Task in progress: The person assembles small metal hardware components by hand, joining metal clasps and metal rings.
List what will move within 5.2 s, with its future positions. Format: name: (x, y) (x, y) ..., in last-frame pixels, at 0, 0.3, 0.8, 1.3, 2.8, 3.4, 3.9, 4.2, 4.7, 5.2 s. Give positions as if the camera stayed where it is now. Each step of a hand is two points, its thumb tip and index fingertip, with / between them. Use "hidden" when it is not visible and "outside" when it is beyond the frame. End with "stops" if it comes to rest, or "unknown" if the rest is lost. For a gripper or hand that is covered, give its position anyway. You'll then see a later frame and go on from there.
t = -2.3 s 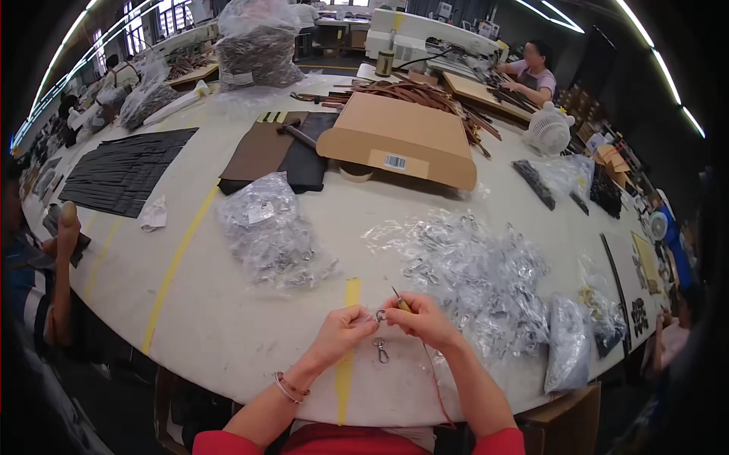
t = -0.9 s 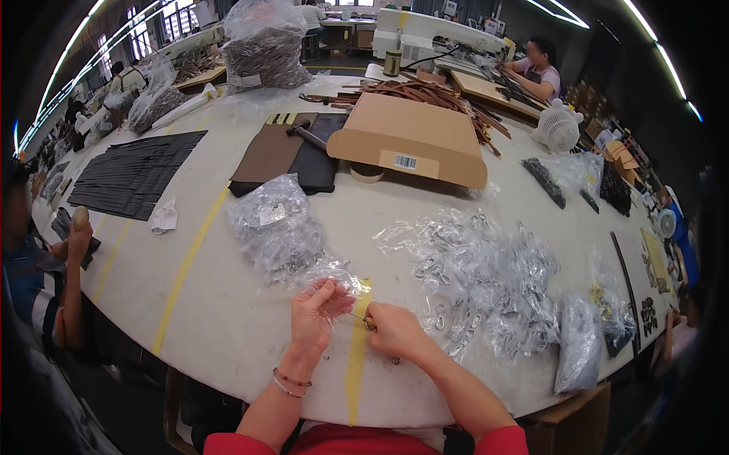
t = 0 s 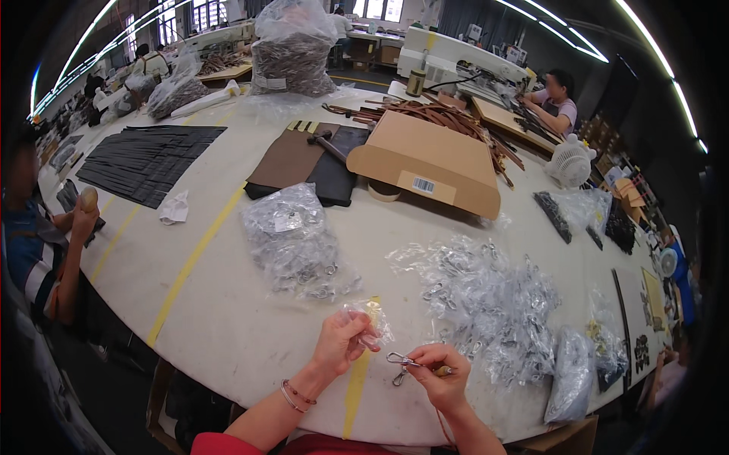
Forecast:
yellow-handled awl with cord: (442, 370) (424, 348) (420, 371) (412, 360) (422, 358) (427, 338) (430, 337) (447, 330) (409, 352) (416, 347)
silver swivel clasp: (400, 359) (400, 334) (393, 350) (392, 340) (403, 336) (391, 335) (398, 342) (388, 350) (394, 340) (390, 335)
small clear plastic bag: (368, 322) (365, 323) (363, 322) (375, 320) (379, 317) (382, 338) (385, 344) (382, 354) (386, 346) (383, 337)
left hand: (364, 315)/(367, 322) (361, 312)/(364, 318) (361, 314)/(362, 318) (373, 325)/(383, 327) (380, 331)/(393, 331) (388, 341)/(395, 340) (388, 347)/(395, 346) (385, 351)/(392, 345) (384, 350)/(390, 341) (385, 341)/(393, 345)
right hand: (409, 364)/(417, 362) (407, 344)/(413, 343) (403, 362)/(410, 359) (406, 350)/(409, 349) (404, 351)/(411, 350) (397, 345)/(399, 335) (408, 334)/(400, 332) (442, 319)/(417, 315) (402, 347)/(388, 328) (416, 348)/(405, 329)

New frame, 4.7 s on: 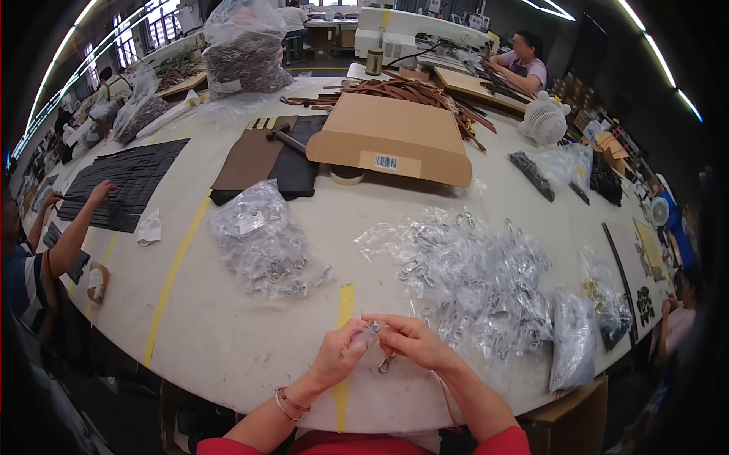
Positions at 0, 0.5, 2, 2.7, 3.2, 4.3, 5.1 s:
yellow-handled awl with cord: (391, 338) (397, 332) hidden (384, 308) (387, 346) (402, 336) (378, 366)
silver swivel clasp: (385, 364) (385, 364) (385, 364) (385, 364) (381, 358) (364, 327) (359, 332)
small clear plastic bag: hidden hidden (353, 323) (355, 340) (342, 321) (347, 323) (359, 319)
left hand: (364, 339)/(370, 329) (363, 329)/(373, 333) (358, 325)/(356, 325) (365, 330)/(374, 328) (343, 309)/(349, 314) (344, 309)/(351, 312) (361, 323)/(370, 327)
right hand: (382, 334)/(365, 316) (397, 333)/(383, 314) (371, 322)/(365, 306) (366, 316)/(369, 315) (393, 355)/(391, 343) (376, 334)/(382, 329) (377, 347)/(372, 345)

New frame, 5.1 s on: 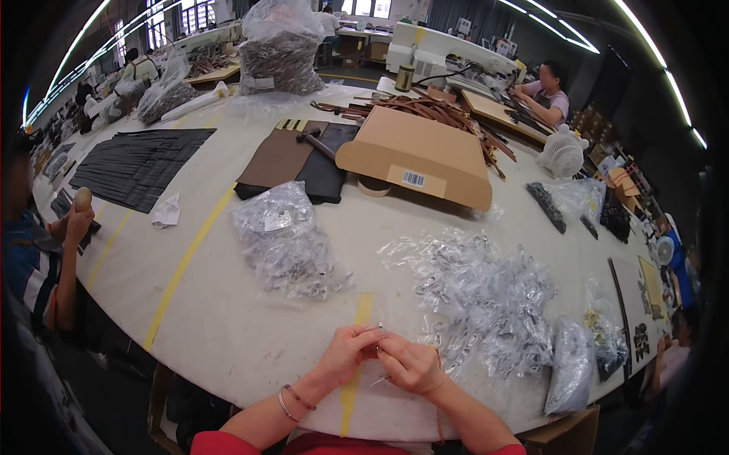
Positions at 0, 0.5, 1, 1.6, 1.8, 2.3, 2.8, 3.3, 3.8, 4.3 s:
yellow-handled awl with cord: (390, 374) (419, 329) (409, 339) (397, 350) (398, 343) (403, 346) (407, 349) hidden hidden hidden
silver swivel clasp: (376, 339) (385, 340) (390, 333) (386, 334) (389, 333) (395, 334) (402, 336) (403, 343) (341, 309) (341, 309)
silver swivel clasp: hidden hidden hidden hidden hidden hidden hidden hidden (430, 288) (378, 353)
small clear plastic bag: (376, 326) (378, 342) (380, 334) (377, 331) (379, 330) (382, 334) (385, 337) (392, 337) hidden hidden
small clear plastic bag: hidden hidden hidden hidden hidden hidden hidden hidden (427, 290) (376, 345)
left hand: (377, 331)/(385, 336) (382, 343)/(380, 342) (381, 339)/(382, 346) (378, 334)/(381, 344) (380, 335)/(380, 345) (380, 340)/(384, 344) (385, 340)/(390, 348) (385, 339)/(396, 344) (341, 309)/(354, 306) (380, 335)/(390, 338)
right hand: (390, 355)/(387, 353) (418, 329)/(404, 315) (391, 346)/(385, 323) (398, 355)/(390, 335) (400, 349)/(392, 334) (399, 343)/(391, 332) (408, 352)/(401, 332) (405, 343)/(400, 327) (435, 323)/(436, 310) (391, 361)/(388, 352)

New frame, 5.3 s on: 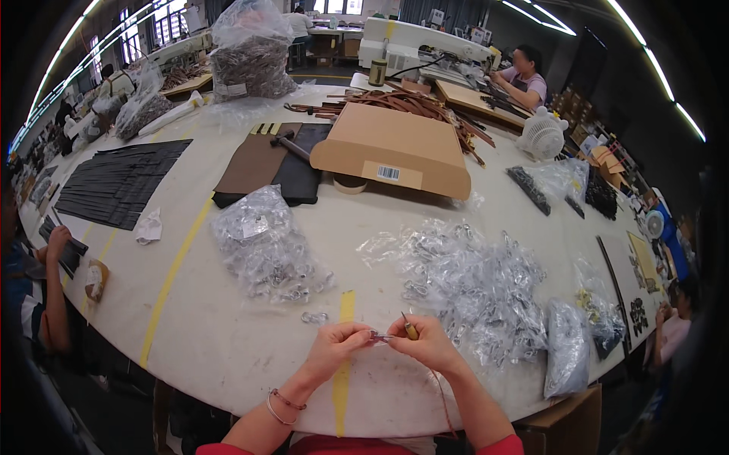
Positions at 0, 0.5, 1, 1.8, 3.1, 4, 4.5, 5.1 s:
yellow-handled awl with cord: (410, 330) (395, 338) (396, 323) (396, 323) (395, 326) (383, 349) (392, 340) (403, 303)
silver swivel clasp: (380, 338) (370, 339) (373, 331) (374, 339) (373, 334) (371, 337) (366, 328) hidden
small clear plastic bag: (371, 339) (365, 343) (376, 354) (371, 359) (368, 355) (365, 341) (362, 330) hidden
left hand: (364, 334)/(374, 332) (360, 330)/(366, 338) (364, 331)/(368, 326) (371, 336)/(378, 338) (371, 337)/(376, 344) (367, 343)/(367, 338) (365, 335)/(368, 343) (323, 307)/(336, 309)
right hand: (391, 337)/(391, 335) (377, 341)/(376, 333) (379, 323)/(380, 325) (377, 329)/(377, 325) (376, 325)/(377, 327) (386, 350)/(370, 329) (397, 344)/(387, 319) (407, 315)/(406, 301)

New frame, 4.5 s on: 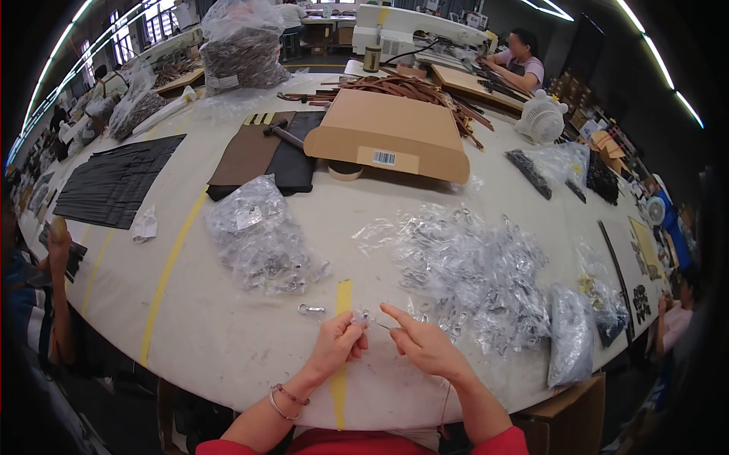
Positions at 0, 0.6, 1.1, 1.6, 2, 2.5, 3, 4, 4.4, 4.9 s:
yellow-handled awl with cord: (390, 329) (400, 291) (381, 328) (394, 316) (398, 312) (370, 366) (414, 367) (408, 362) (415, 353) (392, 338)
silver swivel clasp: hidden hidden (372, 318) (375, 333) (382, 360) (368, 366) (378, 354) (374, 342) (379, 330) (368, 322)
small clear plastic bag: hidden hidden (366, 316) (371, 337) (372, 333) (336, 308) (345, 324) (357, 335) (360, 321) (360, 322)
left hand: (362, 324)/(366, 333) (318, 297)/(332, 298) (369, 326)/(382, 323) (379, 340)/(386, 341) (373, 332)/(378, 329) (345, 311)/(349, 314) (349, 312)/(353, 316) (353, 316)/(361, 322) (362, 329)/(378, 329) (361, 324)/(373, 319)
right hand: (395, 333)/(384, 307) (405, 302)/(403, 288) (377, 331)/(379, 326) (377, 321)/(377, 319) (380, 312)/(382, 311) (379, 367)/(376, 360) (386, 364)/(389, 363) (385, 356)/(384, 352) (387, 340)/(390, 337) (370, 334)/(379, 336)

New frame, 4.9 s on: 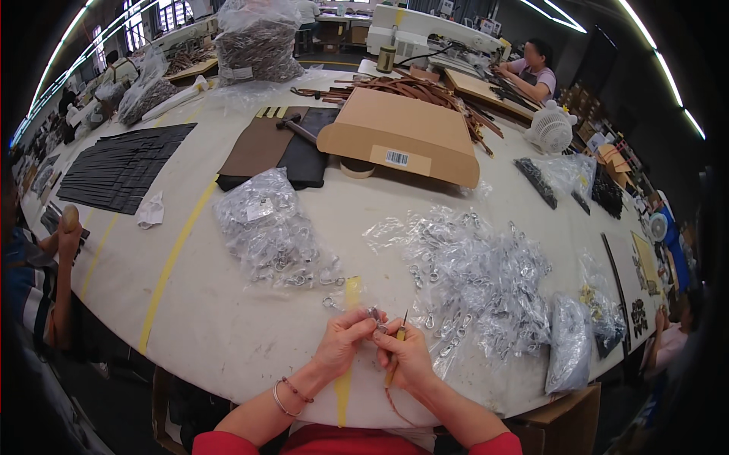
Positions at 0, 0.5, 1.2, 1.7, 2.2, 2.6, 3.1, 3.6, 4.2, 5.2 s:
yellow-handled awl with cord: (400, 337) (407, 317) (394, 333) (394, 338) (390, 334) (389, 315) (412, 297) (448, 303) (414, 328) (398, 352)
silver swivel clasp: (377, 320) (382, 326) (380, 325) (380, 327) (381, 323) (364, 306) hidden hidden hidden hidden
silver swivel clasp: hidden hidden hidden hidden hidden hidden (404, 364) (397, 350) (389, 333) (380, 356)
small clear plastic bag: (369, 320) (376, 332) (375, 329) (383, 330) (386, 326) (371, 306) hidden hidden hidden hidden
small clear plastic bag: hidden hidden hidden hidden hidden hidden (405, 298) (427, 315) (384, 354) (335, 324)
left hand: (370, 321)/(381, 318) (377, 331)/(385, 332) (376, 331)/(380, 330) (378, 330)/(379, 340) (377, 327)/(379, 333) (368, 317)/(370, 323) (374, 320)/(379, 315) (383, 360)/(391, 345) (386, 332)/(392, 335) (339, 314)/(341, 318)
right hand: (378, 332)/(387, 334) (386, 311)/(383, 318) (389, 336)/(376, 315) (397, 341)/(388, 323) (396, 336)/(386, 320) (386, 318)/(388, 304) (412, 304)/(411, 284) (432, 313)/(432, 289) (394, 331)/(398, 317) (384, 360)/(382, 348)

